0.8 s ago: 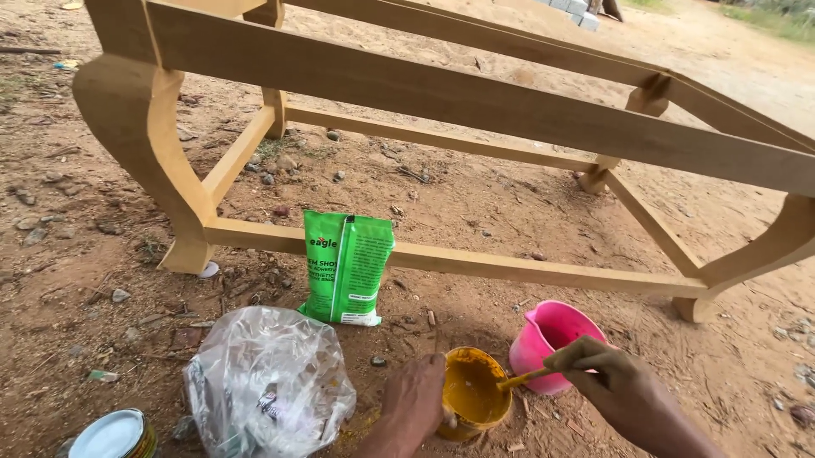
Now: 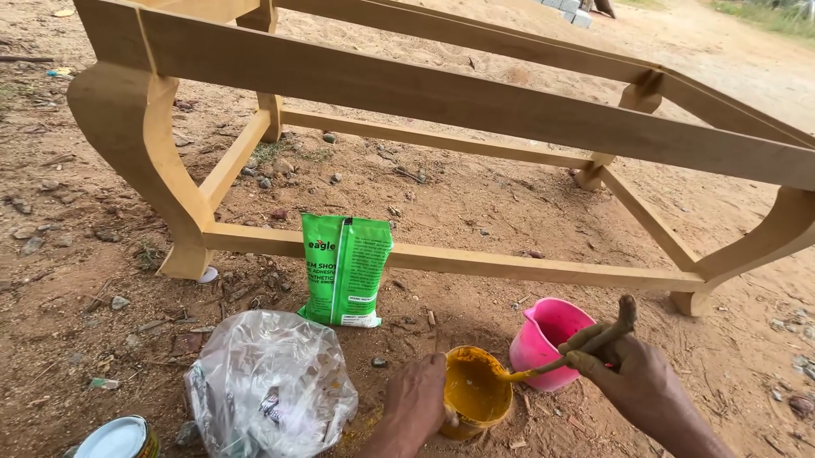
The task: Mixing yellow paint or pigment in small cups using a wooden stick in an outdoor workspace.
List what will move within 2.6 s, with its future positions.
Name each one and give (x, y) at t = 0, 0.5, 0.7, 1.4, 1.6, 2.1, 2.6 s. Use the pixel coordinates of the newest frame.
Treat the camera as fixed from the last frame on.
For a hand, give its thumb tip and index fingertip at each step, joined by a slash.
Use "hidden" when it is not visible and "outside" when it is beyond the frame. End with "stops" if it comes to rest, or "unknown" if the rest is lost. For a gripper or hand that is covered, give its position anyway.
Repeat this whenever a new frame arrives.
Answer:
wooden stick with yellow-coated tip: (579, 352) (577, 349) (587, 354) (580, 354) (581, 352) (588, 359) (597, 373)
right hand: (569, 359)/(572, 358) (574, 347)/(577, 352) (577, 354)/(584, 363) (584, 343)/(583, 351) (578, 347)/(579, 353) (587, 356)/(587, 355) (595, 371)/(596, 372)

